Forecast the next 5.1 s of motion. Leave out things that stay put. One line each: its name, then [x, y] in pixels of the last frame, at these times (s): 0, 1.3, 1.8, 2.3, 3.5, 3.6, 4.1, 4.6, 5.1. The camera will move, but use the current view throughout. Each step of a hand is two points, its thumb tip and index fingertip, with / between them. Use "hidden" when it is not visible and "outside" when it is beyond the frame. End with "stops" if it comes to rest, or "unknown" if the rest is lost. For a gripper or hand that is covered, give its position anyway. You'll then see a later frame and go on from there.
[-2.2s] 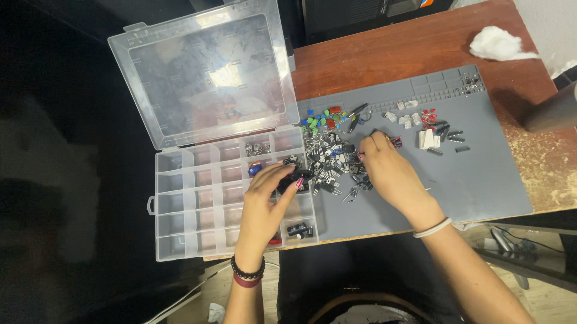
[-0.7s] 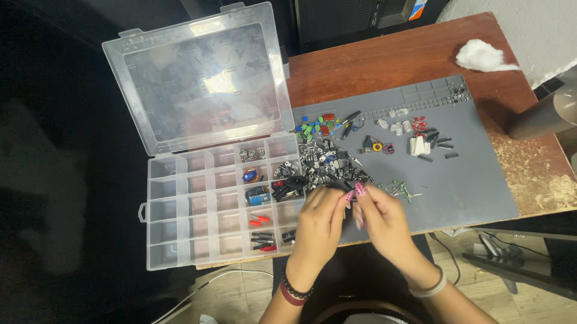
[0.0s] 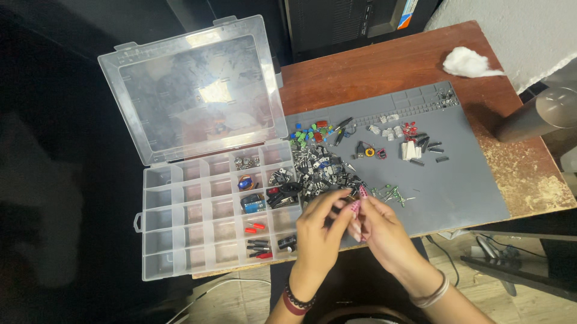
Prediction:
slim black audio jack plug: [355, 197] [348, 210] [347, 210] [348, 212] [346, 202] [346, 203] [340, 214] stops
left hand: [351, 207]/[351, 192] [353, 218]/[346, 206] [347, 217]/[352, 210] [355, 221]/[352, 207] [346, 219]/[343, 201] [346, 220]/[344, 201] [334, 217]/[340, 233] [342, 224]/[344, 215] [331, 215]/[331, 234]
right hand: [360, 197]/[354, 216] [345, 222]/[345, 204] [345, 224]/[344, 207] [348, 226]/[347, 208] [349, 210]/[358, 222] [349, 210]/[359, 220] [348, 218]/[344, 218] [351, 211]/[359, 235] [346, 225]/[345, 219]

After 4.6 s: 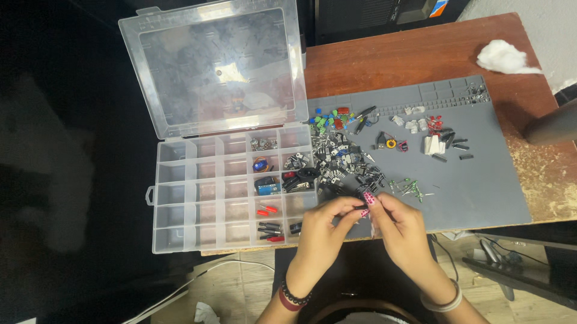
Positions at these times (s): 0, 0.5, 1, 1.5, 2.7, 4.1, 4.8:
slim black audio jack plug: [362, 207] [359, 207] [355, 201] [372, 201] [354, 216] [267, 214] hidden
left hand: [360, 213]/[363, 205] [351, 203]/[349, 222] [351, 206]/[352, 208] [359, 210]/[359, 201] [342, 203]/[341, 234] [286, 211]/[281, 203] [280, 233]/[281, 232]
right hand: [371, 201]/[377, 226] [363, 215]/[362, 209] [361, 215]/[357, 201] [371, 203]/[377, 199] [364, 225]/[362, 211] [380, 194]/[377, 206] [391, 174]/[396, 173]

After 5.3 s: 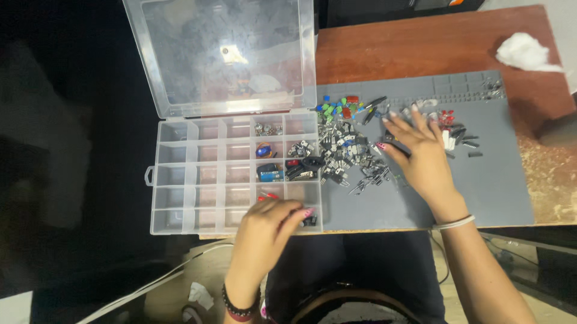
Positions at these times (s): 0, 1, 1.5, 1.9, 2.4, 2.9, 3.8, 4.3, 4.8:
black USB plug with metal tip: [378, 138] [363, 148] [367, 149] [370, 160] [363, 151] [368, 169] [369, 177] [366, 171] [367, 178]
left hand: [307, 215]/[303, 211] [351, 150]/[354, 175] [356, 158]/[362, 140] [373, 171]/[375, 149] [363, 166]/[360, 142] [344, 158]/[362, 160] [359, 175]/[372, 171] [370, 180]/[367, 167] [368, 175]/[377, 167]
right hand: [385, 148]/[385, 122] [378, 158]/[370, 145] [388, 153]/[378, 165] [372, 167]/[357, 167] [359, 175]/[375, 145] [364, 180]/[386, 152] [368, 189]/[393, 163] [362, 181]/[379, 168] [362, 188]/[387, 165]

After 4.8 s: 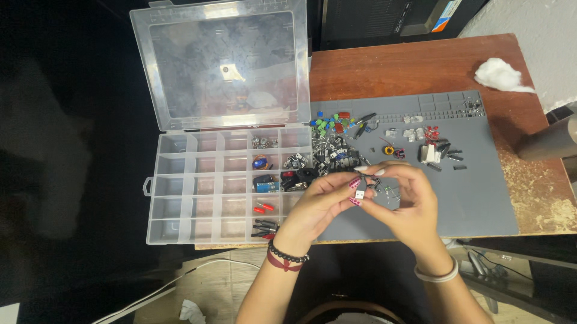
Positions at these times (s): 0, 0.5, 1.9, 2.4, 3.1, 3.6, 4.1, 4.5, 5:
black USB plug with metal tip: [361, 187] [357, 183] [358, 188] [365, 186] [359, 181] [369, 192] [364, 198] [364, 201] [384, 204]
left hand: [362, 184]/[370, 177] [356, 177]/[366, 172] [350, 186]/[366, 196] [355, 189]/[360, 184] [355, 190]/[356, 175] [369, 201]/[370, 188] [355, 199]/[362, 197] [352, 200]/[358, 218] [369, 213]/[365, 207]
right hand: [356, 197]/[379, 175] [355, 192]/[375, 171] [367, 190]/[361, 184] [375, 184]/[373, 183] [379, 188]/[366, 181] [361, 206]/[368, 191] [359, 211]/[365, 198] [368, 207]/[368, 203] [399, 197]/[392, 200]

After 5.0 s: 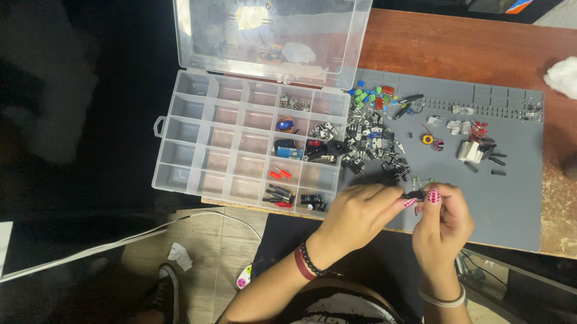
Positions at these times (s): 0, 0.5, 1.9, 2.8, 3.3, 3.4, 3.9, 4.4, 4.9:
black USB plug with metal tip: [416, 195] [414, 192] [288, 194] [281, 195] stops
small black and silver connector: hidden hidden hidden hidden [403, 159] [409, 161] [400, 182] [384, 175] [388, 187]
left hand: [404, 203]/[400, 196] [404, 199]/[417, 182] [284, 199]/[286, 192] [357, 212]/[354, 209] [387, 213]/[387, 207] [386, 208]/[390, 195] [398, 195]/[404, 171] [379, 180]/[391, 163] [388, 183]/[394, 162]
right hand: [436, 192]/[425, 193] [424, 185]/[410, 207] [394, 190]/[384, 204] [393, 171]/[403, 147] [404, 170]/[405, 165] [414, 170]/[409, 167] [408, 182]/[396, 200] [395, 195]/[401, 208] [381, 199]/[394, 179]

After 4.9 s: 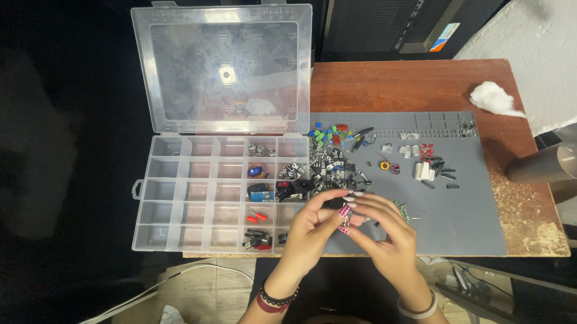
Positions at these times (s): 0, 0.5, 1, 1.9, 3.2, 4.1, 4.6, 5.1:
small black and silver connector: [348, 216] [350, 212] [358, 206] stops
left hand: [346, 213]/[350, 193] [343, 206]/[351, 189] [351, 212]/[356, 198] [346, 200]/[342, 202] [352, 209]/[353, 193] [345, 201]/[351, 201] [350, 202]/[356, 191] [358, 207]/[360, 194]
right hand: [344, 228]/[352, 208] [348, 224]/[357, 201] [366, 199]/[364, 201] [358, 207]/[354, 202] [362, 202]/[360, 198] [370, 202]/[367, 193] [369, 201]/[368, 195] [360, 206]/[356, 199]

